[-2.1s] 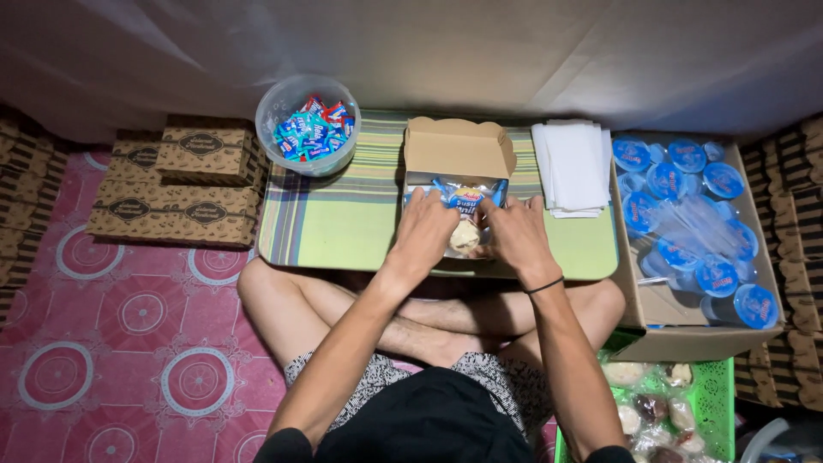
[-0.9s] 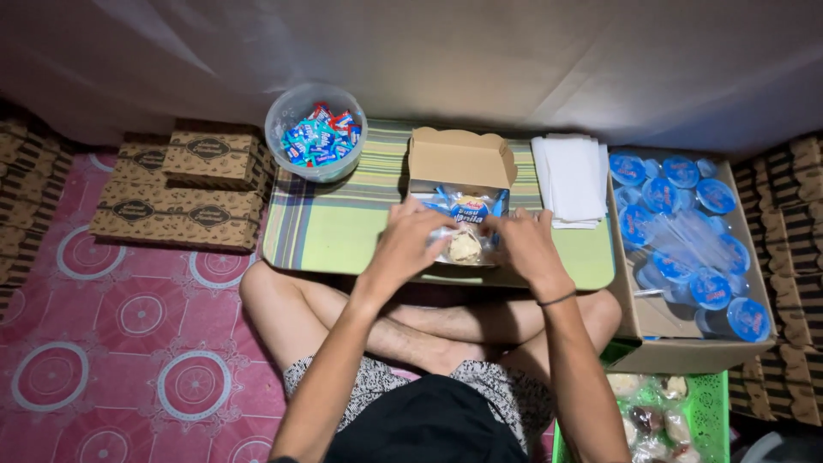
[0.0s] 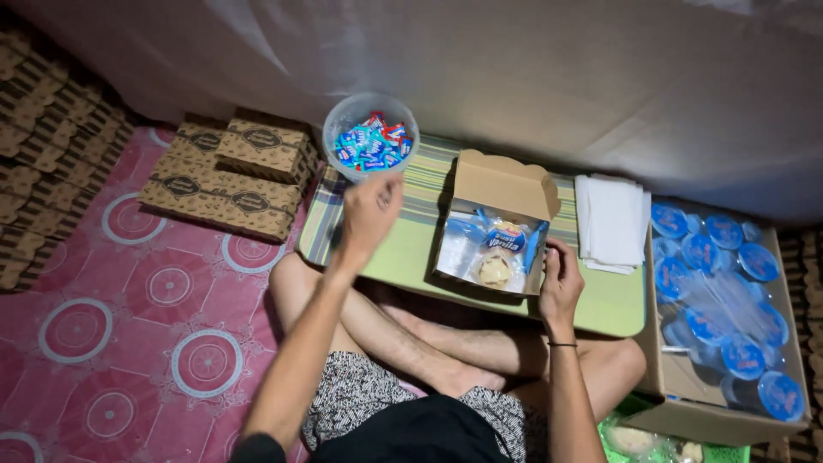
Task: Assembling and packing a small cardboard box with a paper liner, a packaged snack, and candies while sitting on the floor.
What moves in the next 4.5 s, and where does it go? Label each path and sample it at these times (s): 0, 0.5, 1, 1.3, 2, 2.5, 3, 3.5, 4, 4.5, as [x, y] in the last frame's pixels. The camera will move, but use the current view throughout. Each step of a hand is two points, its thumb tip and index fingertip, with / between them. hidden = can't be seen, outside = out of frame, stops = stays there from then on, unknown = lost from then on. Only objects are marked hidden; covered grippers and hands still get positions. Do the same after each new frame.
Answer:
small blue wrapped candy: hidden hidden [388, 127] [442, 238] [489, 293] [484, 297] [481, 294] [468, 215] hidden hidden
left hand: [400, 184]/[404, 180] [387, 134]/[388, 132] [390, 132]/[386, 127] [446, 250]/[447, 226] [485, 303]/[478, 293] [475, 305]/[475, 297] [484, 299]/[479, 290] [460, 214]/[463, 211] [455, 212]/[458, 210] [463, 191]/[455, 175]
right hand: [555, 250]/[548, 240] [545, 249]/[541, 238] [557, 252]/[559, 241] [519, 278]/[518, 262] [492, 300]/[502, 289] [485, 303]/[494, 295] [491, 302]/[492, 291] [510, 294]/[509, 283] [524, 288]/[523, 279] [561, 216]/[557, 204]

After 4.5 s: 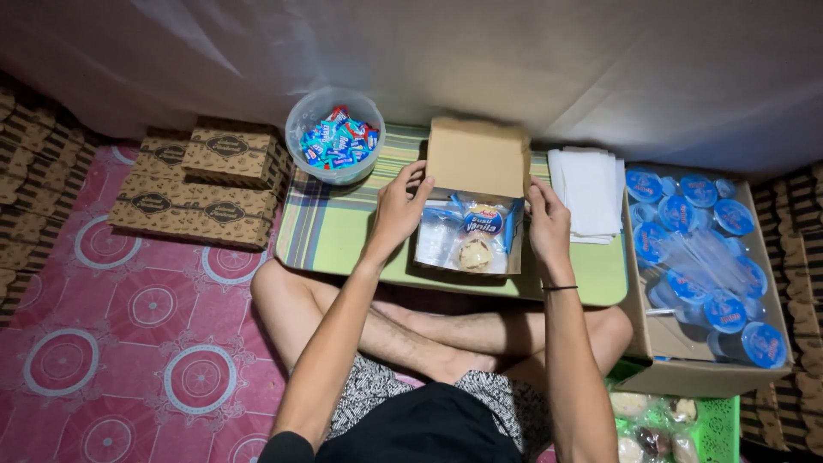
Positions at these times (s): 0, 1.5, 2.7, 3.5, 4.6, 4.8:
small printed cardboard box: [472, 212] [470, 238] stops
left hand: [432, 176]/[424, 161] [418, 269]/[422, 243] [472, 272]/[473, 270] [428, 269]/[414, 254] [428, 215]/[420, 199] [426, 217]/[422, 200]
right hand: [533, 189]/[529, 178] [526, 289]/[515, 251] [473, 273]/[473, 267] [506, 276]/[533, 265] [518, 231]/[520, 211] [516, 229]/[520, 210]

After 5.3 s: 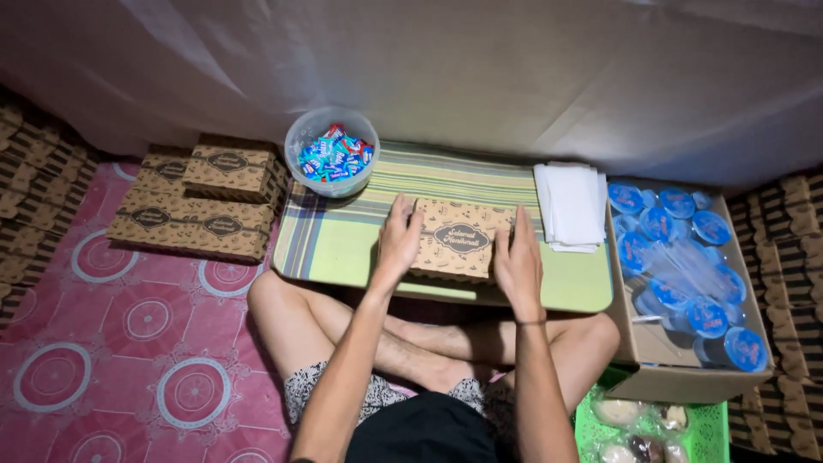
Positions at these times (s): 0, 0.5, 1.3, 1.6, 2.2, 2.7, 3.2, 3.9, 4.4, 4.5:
small printed cardboard box: [459, 239] [460, 236] [461, 238] [459, 240] [462, 245] [457, 247] [439, 273] [272, 303] [151, 270] [158, 267]
left hand: [418, 210]/[403, 194] [424, 194]/[435, 198] [457, 200]/[462, 201] [451, 200]/[452, 204] [460, 283]/[435, 227] [448, 291]/[420, 233] [429, 317]/[372, 274] [280, 342]/[253, 316] [151, 281]/[173, 270] [161, 277]/[153, 300]
right hand: [505, 224]/[519, 200] [496, 206]/[490, 200] [469, 206]/[470, 200] [471, 208]/[471, 204] [499, 257]/[514, 234] [495, 261]/[509, 235] [483, 295]/[500, 264] [413, 313]/[418, 285] [464, 281]/[468, 257] [466, 283]/[470, 260]

